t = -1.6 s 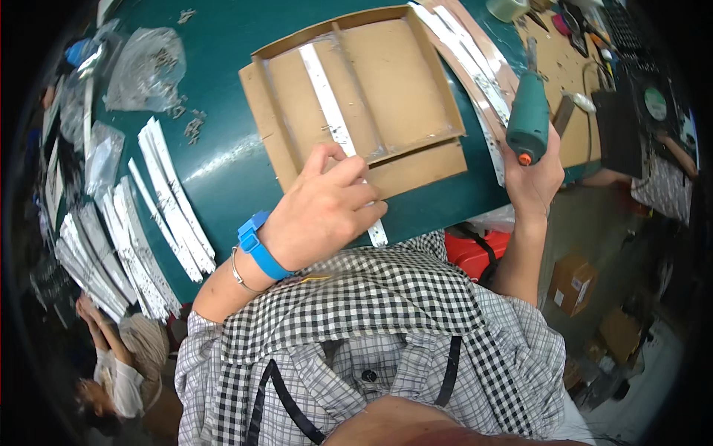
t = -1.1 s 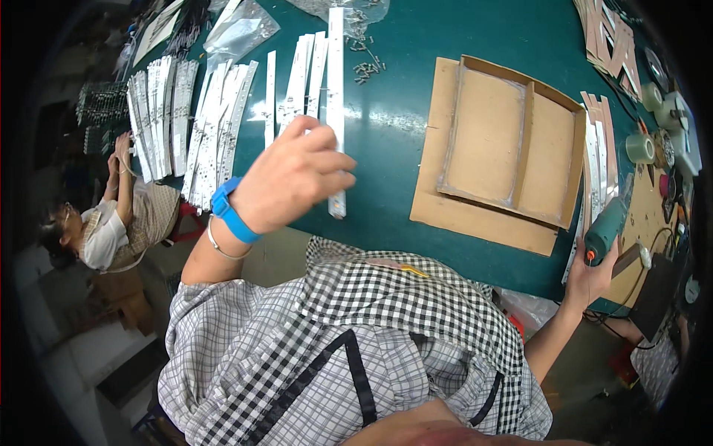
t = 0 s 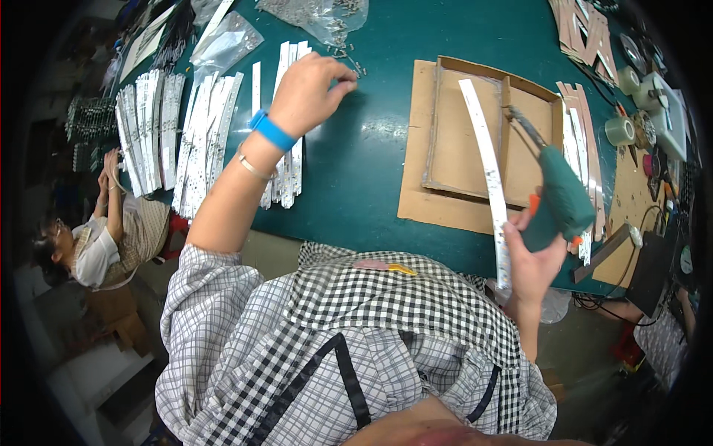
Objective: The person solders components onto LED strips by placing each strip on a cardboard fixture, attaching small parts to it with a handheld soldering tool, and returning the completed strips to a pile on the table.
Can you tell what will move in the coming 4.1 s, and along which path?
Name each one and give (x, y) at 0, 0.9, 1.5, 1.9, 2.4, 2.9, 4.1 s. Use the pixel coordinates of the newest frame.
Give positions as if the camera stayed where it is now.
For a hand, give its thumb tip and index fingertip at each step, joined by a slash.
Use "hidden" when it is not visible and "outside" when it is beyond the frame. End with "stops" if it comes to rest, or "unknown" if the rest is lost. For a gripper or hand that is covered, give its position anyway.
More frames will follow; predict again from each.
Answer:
green soldering gun: (560, 187) (557, 174) (563, 174) (566, 180) (548, 172) (577, 190) (577, 200)
white LED strip: (494, 184) (490, 169) stops
small dark electronic component: (356, 76) (477, 166) (500, 200) (501, 201) (497, 216) (478, 156) (480, 160)
left hand: (347, 87)/(352, 79) (478, 166)/(474, 160) (500, 199)/(501, 182) (497, 205)/(501, 192) (480, 218)/(487, 210) (468, 153)/(474, 151) (468, 156)/(476, 159)
right hand: (509, 224)/(532, 194) (505, 205)/(532, 171) (502, 201)/(531, 168) (504, 206)/(538, 170) (505, 212)/(523, 169) (532, 211)/(550, 184) (533, 223)/(553, 192)

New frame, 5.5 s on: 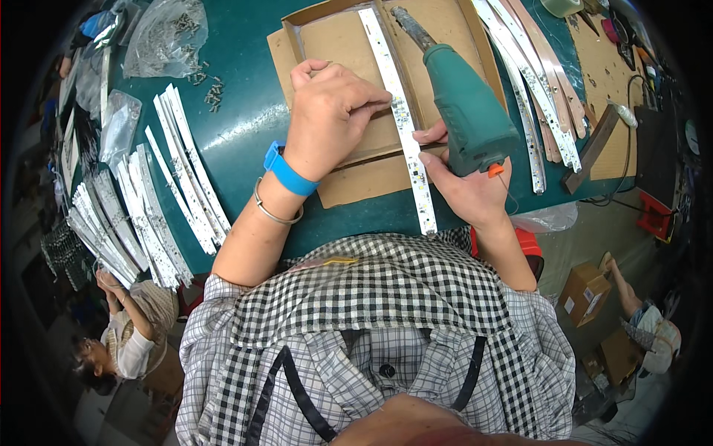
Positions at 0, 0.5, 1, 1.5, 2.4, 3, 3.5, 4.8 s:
small dark electronic component: (392, 103) (393, 101) (396, 106) (390, 105) (388, 101) (414, 145) (416, 143) (388, 102)
left hand: (376, 102)/(385, 101) (378, 100)/(386, 99) (376, 102)/(389, 104) (373, 103)/(384, 99) (376, 104)/(381, 99) (406, 149)/(407, 136) (406, 150)/(407, 140) (373, 104)/(380, 95)
right hand: (422, 155)/(441, 114) (415, 160)/(445, 112) (416, 161)/(438, 117) (417, 160)/(436, 120) (421, 157)/(443, 116) (432, 144)/(436, 125) (420, 159)/(440, 103) (426, 161)/(448, 117)

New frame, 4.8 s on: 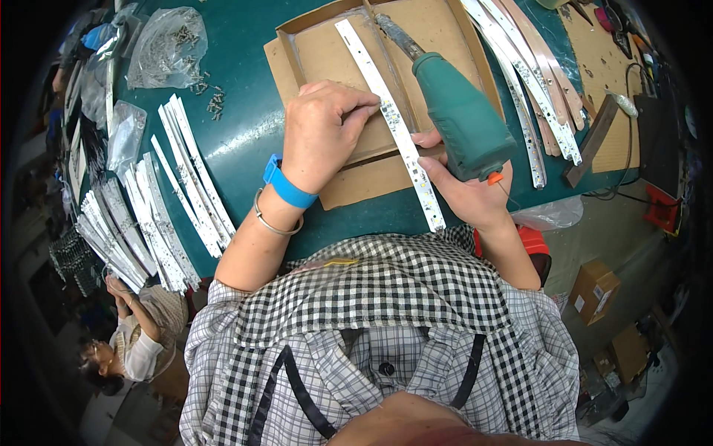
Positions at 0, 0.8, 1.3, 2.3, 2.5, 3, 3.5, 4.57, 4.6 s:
green soldering gun: (458, 107) (456, 107) (453, 105) (563, 144) (617, 149) (566, 113) (555, 112) (513, 92) (510, 90)
small dark electronic component: (381, 104) (382, 106) (384, 105) (375, 130) stops
left hand: (367, 107)/(373, 97) (371, 110)/(376, 103) (368, 108)/(377, 101) (372, 111)/(377, 101) (365, 119)/(368, 112) (378, 128)/(381, 118) (336, 100)/(338, 97) (204, 84)/(201, 83) (205, 80)/(202, 79)
right hand: (421, 160)/(442, 116) (423, 159)/(443, 114) (421, 162)/(441, 113) (521, 191)/(536, 135) (556, 179)/(578, 132) (543, 139)/(577, 118) (540, 135)/(570, 110) (484, 154)/(533, 99) (477, 156)/(522, 100)

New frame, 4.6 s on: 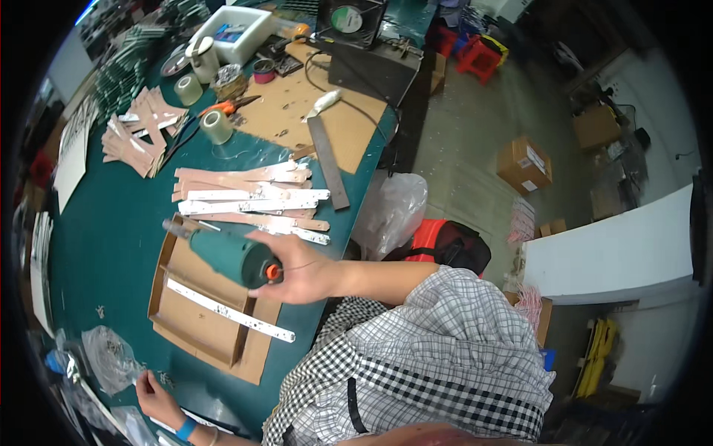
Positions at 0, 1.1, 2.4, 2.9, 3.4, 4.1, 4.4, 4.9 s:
green soldering gun: (228, 253) (208, 275) (239, 246) (241, 248) (243, 249) (240, 268) (239, 268) (245, 256)
small dark electronic component: hidden (227, 335) (222, 312) stops
left hand: (148, 372)/(147, 372) (228, 339)/(226, 337) (220, 316)/(217, 312) stops
right hand: (256, 297)/(239, 246) (232, 328)/(222, 316) (252, 293)/(243, 272) (255, 297)/(250, 285) (258, 296)/(245, 272) (258, 318)/(240, 284) (259, 314)/(242, 282) (261, 306)/(240, 284)

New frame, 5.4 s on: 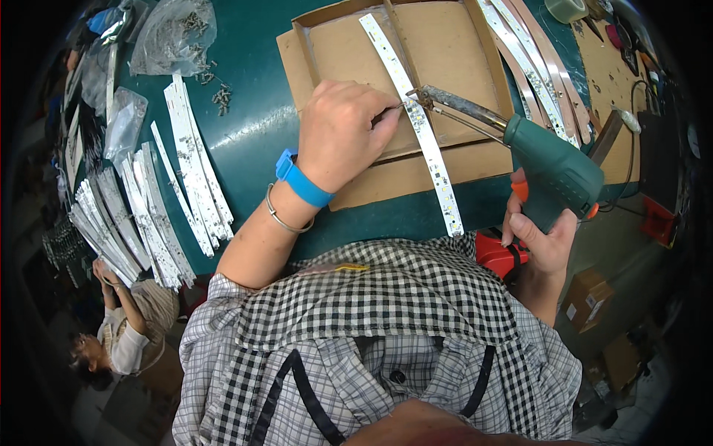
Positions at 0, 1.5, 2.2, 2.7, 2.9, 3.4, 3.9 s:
green soldering gun: (549, 162) (571, 154) (552, 160) (545, 162) (548, 157) (561, 153) (616, 152)
right hand: (514, 216)/(524, 168) (540, 211)/(542, 157) (520, 213)/(529, 168) (512, 217)/(521, 174) (518, 212)/(523, 164) (528, 211)/(536, 152) (559, 193)/(578, 141)

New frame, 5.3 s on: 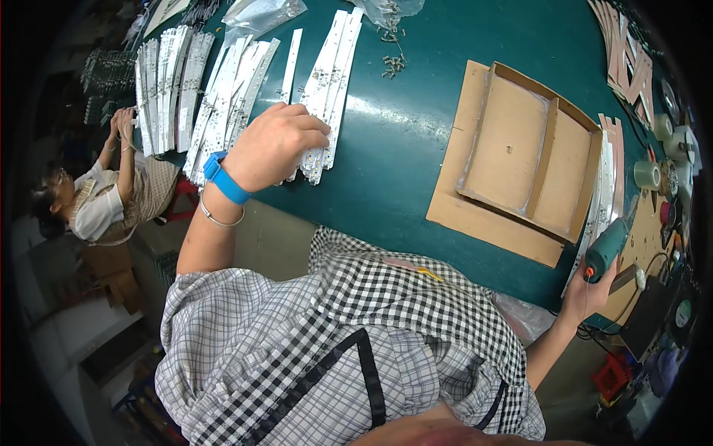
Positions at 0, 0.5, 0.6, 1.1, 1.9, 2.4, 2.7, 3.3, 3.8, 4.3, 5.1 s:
green soldering gun: (608, 244) (630, 277) (611, 259) (581, 228) (589, 215) (585, 210) (590, 220) (590, 212) (584, 215) (579, 212) (576, 212)
white LED strip: hidden (584, 210) (553, 203) (519, 198) (528, 198) stops
small dark electronic component: (509, 148) (509, 148) (509, 148) (518, 171) (531, 216) (532, 224) (533, 231) (524, 197) (519, 180) stops
left hand: (303, 144)/(321, 144) (341, 142)/(365, 132) (399, 135)/(414, 128) (500, 144)/(504, 142) (526, 217)/(524, 206) (521, 225)/(526, 210) (523, 237)/(524, 223) (512, 198)/(515, 191) (510, 174)/(516, 173) stops
right hand: (591, 252)/(616, 248) (572, 274)/(608, 262) (552, 265)/(592, 246) (525, 240)/(545, 230) (538, 228)/(573, 205) (533, 226)/(566, 198) (533, 231)/(565, 200) (545, 223)/(568, 199) (540, 224)/(565, 201) (538, 221)/(542, 213) (533, 223)/(549, 205)

